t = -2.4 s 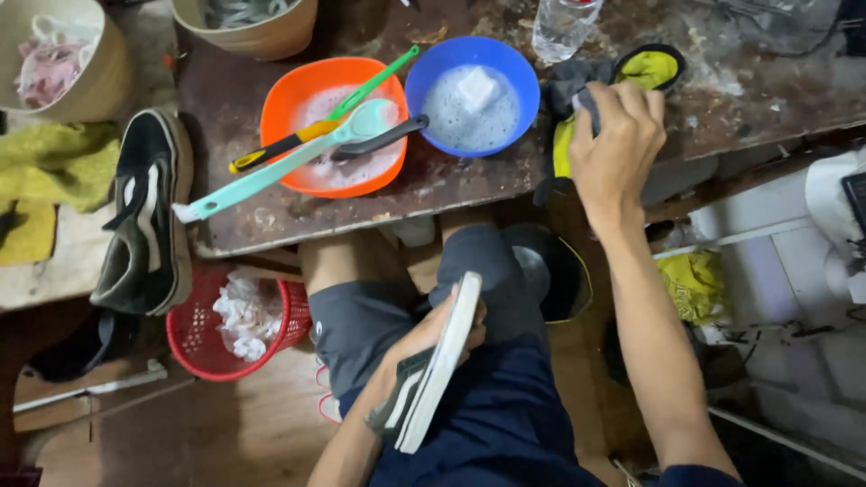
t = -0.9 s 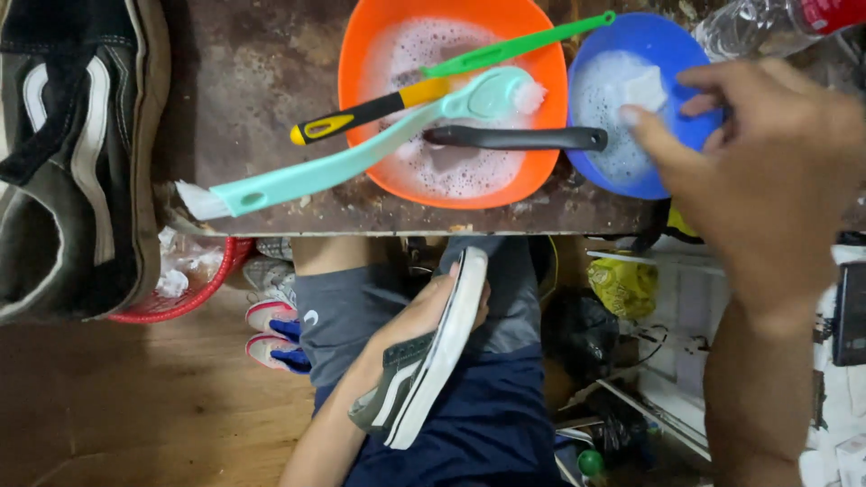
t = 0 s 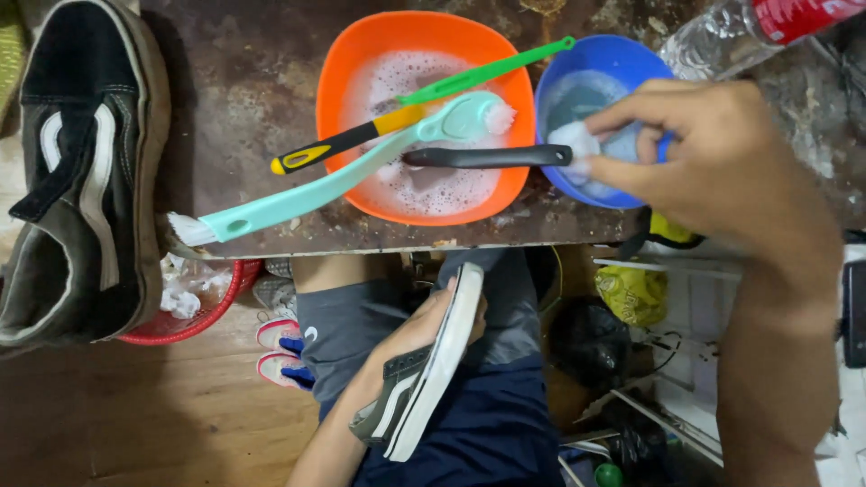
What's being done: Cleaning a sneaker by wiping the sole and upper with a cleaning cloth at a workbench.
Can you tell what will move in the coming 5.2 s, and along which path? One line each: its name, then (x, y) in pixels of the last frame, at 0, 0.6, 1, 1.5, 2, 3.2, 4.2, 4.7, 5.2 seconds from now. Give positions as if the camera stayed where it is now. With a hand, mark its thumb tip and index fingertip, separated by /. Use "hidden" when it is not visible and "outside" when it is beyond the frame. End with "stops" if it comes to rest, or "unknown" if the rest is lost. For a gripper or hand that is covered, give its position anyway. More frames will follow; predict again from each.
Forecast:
black sneaker with white sole and stripe: (425, 368) (437, 375) (430, 372) (454, 361) (473, 360) (461, 369) (455, 391) (454, 398) (439, 390)
small white cleaning sponge: (575, 149) (696, 103) (724, 286) (544, 269) (563, 274) (588, 285) (607, 329) (527, 376) (580, 299)
left hand: (455, 277)/(475, 324) (468, 290)/(491, 329) (448, 295)/(484, 341) (472, 293)/(506, 337) (488, 295)/(521, 338) (483, 290)/(519, 327) (486, 322)/(522, 350) (477, 328)/(505, 342) (431, 334)/(527, 336)
right hand: (589, 162)/(596, 127) (711, 107)/(739, 111) (715, 292)/(754, 276) (537, 274)/(551, 260) (558, 278)/(565, 270) (597, 288)/(606, 287) (606, 334)/(634, 319) (529, 390)/(548, 370) (574, 303)/(583, 289)

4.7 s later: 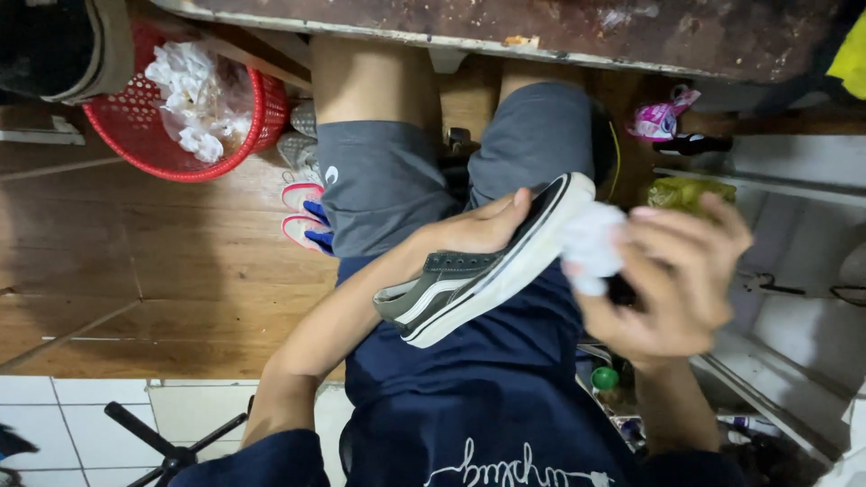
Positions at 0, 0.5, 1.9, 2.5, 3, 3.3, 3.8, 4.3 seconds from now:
black sneaker with white sole and stripe: (484, 271) (474, 252) (537, 302) (509, 295) (490, 291) (482, 297) (488, 289) (488, 280)
small white cleaning sponge: (591, 243) (654, 186) (633, 152) (662, 250) (549, 324) (527, 318) (539, 316) (549, 288)
left hand: (528, 195)/(552, 223) (478, 182)/(587, 213) (539, 251)/(596, 322) (540, 241)/(600, 217) (513, 225)/(591, 215) (513, 229)/(613, 233) (529, 219)/(585, 215) (534, 202)/(590, 205)
right hand: (587, 262)/(621, 239) (644, 190)/(662, 175) (639, 168)/(639, 150) (655, 259)/(698, 226) (554, 338)/(557, 333) (541, 339)/(538, 322) (525, 337)/(536, 320) (516, 320)/(540, 303)

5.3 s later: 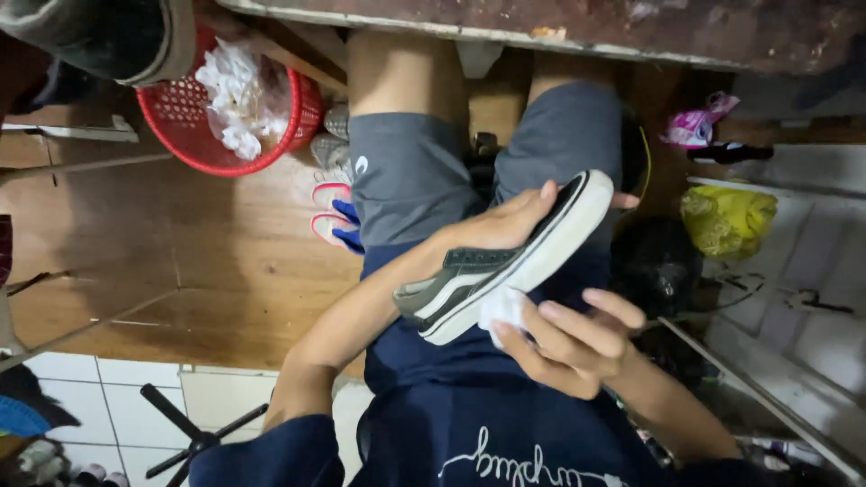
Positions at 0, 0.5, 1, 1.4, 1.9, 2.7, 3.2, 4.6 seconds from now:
black sneaker with white sole and stripe: (507, 265) (509, 232) (514, 244) (514, 230) (508, 233) (514, 235) (498, 267) (514, 221)
small white cleaning sponge: (503, 314) (523, 257) (534, 269) (487, 294) (500, 274) (553, 237) (644, 191) (617, 162)
left hand: (578, 177)/(593, 200) (561, 132)/(621, 163) (579, 142)/(628, 177) (569, 137)/(628, 168) (561, 136)/(622, 159) (576, 146)/(613, 181) (573, 194)/(586, 229) (578, 168)/(562, 193)
right hand: (512, 333)/(504, 324) (506, 285)/(504, 280) (515, 294)/(523, 278) (487, 304)/(492, 292) (476, 303)/(482, 301) (545, 252)/(564, 236) (637, 202)/(664, 178) (595, 184)/(620, 167)

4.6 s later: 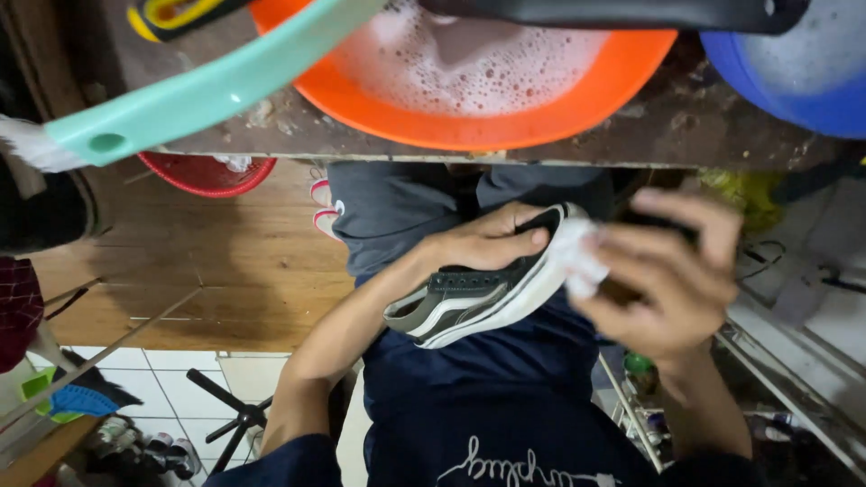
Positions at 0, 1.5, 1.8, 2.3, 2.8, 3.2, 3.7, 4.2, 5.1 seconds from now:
black sneaker with white sole and stripe: (487, 288) (477, 305) (465, 322) (473, 328) (484, 325) (487, 322) (483, 314) (481, 326) (485, 320)
small white cleaning sponge: (579, 257) (489, 368) (466, 381) (517, 371) (567, 327) (539, 376) (571, 339) (589, 323) (513, 380)
left hand: (549, 238)/(538, 250) (530, 225)/(554, 268) (516, 250)/(570, 281) (531, 267)/(563, 287) (550, 267)/(592, 242) (552, 264)/(572, 273) (545, 255)/(549, 272) (550, 271)/(557, 284) (554, 264)/(582, 276)
right hand: (558, 277)/(581, 266) (474, 380)/(487, 365) (472, 396)/(475, 379) (497, 388)/(502, 383) (544, 351)/(570, 337) (526, 382)/(534, 371) (542, 372)/(568, 351) (565, 352)/(580, 345) (518, 390)/(524, 387)

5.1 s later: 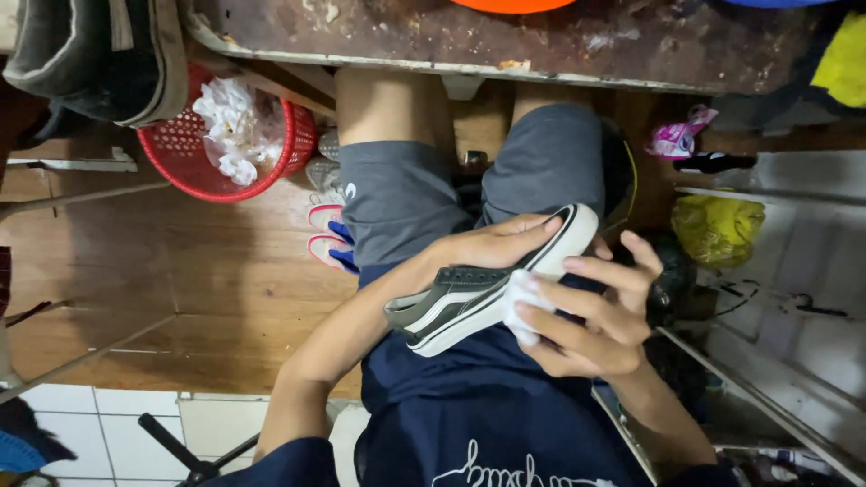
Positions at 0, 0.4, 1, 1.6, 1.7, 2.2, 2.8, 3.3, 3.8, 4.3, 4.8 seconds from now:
small white cleaning sponge: (528, 304) (578, 255) (583, 251) (576, 257) (550, 286) (532, 297) (524, 290) (534, 276) (567, 253) (545, 262) (502, 291)
left hand: (557, 223)/(581, 246) (552, 219)/(578, 239) (561, 222)/(574, 251) (555, 222)/(575, 240) (553, 227)/(568, 246) (546, 222)/(582, 242) (546, 211)/(560, 243) (537, 202)/(568, 229) (545, 208)/(574, 238) (529, 210)/(553, 252) (531, 209)/(553, 242)
right hand: (533, 314)/(539, 311) (557, 274)/(570, 259) (559, 271)/(574, 254) (553, 265)/(570, 250) (536, 288)/(551, 272) (535, 306)/(542, 291) (518, 295)/(528, 281) (524, 276)/(531, 266) (539, 279)/(559, 259) (535, 276)/(543, 265) (508, 297)/(514, 277)

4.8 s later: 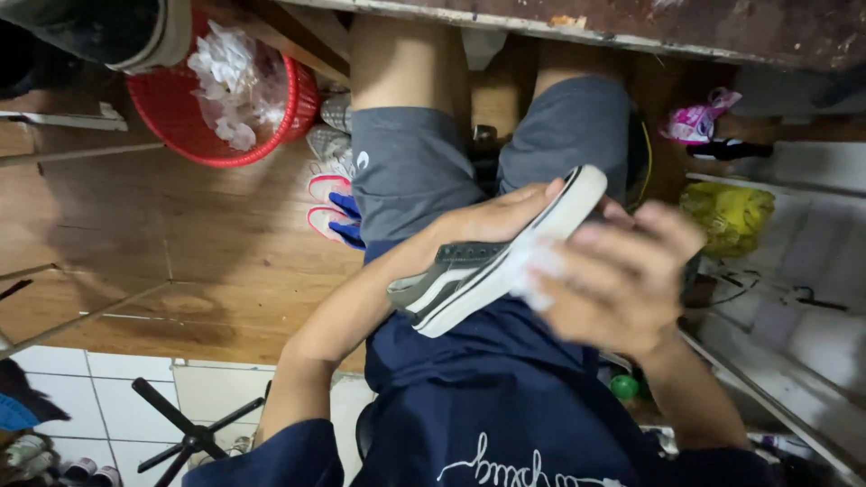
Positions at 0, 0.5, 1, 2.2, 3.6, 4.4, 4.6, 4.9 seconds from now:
black sneaker with white sole and stripe: (497, 262) (502, 259) (507, 265) (502, 264) (506, 253) stops
small white cleaning sponge: (534, 271) (529, 281) (574, 250) (541, 271) (648, 185) (670, 208) (659, 188) (649, 180)
left hand: (559, 184)/(576, 221) (571, 184)/(614, 213) (582, 190)/(597, 220) (568, 185)/(591, 207) (596, 169)/(597, 202) (591, 182)/(603, 207) (595, 181)/(622, 194) (591, 172)/(614, 188)
right hand: (541, 277)/(549, 256) (546, 296)/(544, 282) (545, 273)/(555, 255) (544, 284)/(558, 267) (628, 197)/(672, 168) (658, 214)/(685, 191) (661, 187)/(666, 165) (647, 178)/(650, 153)

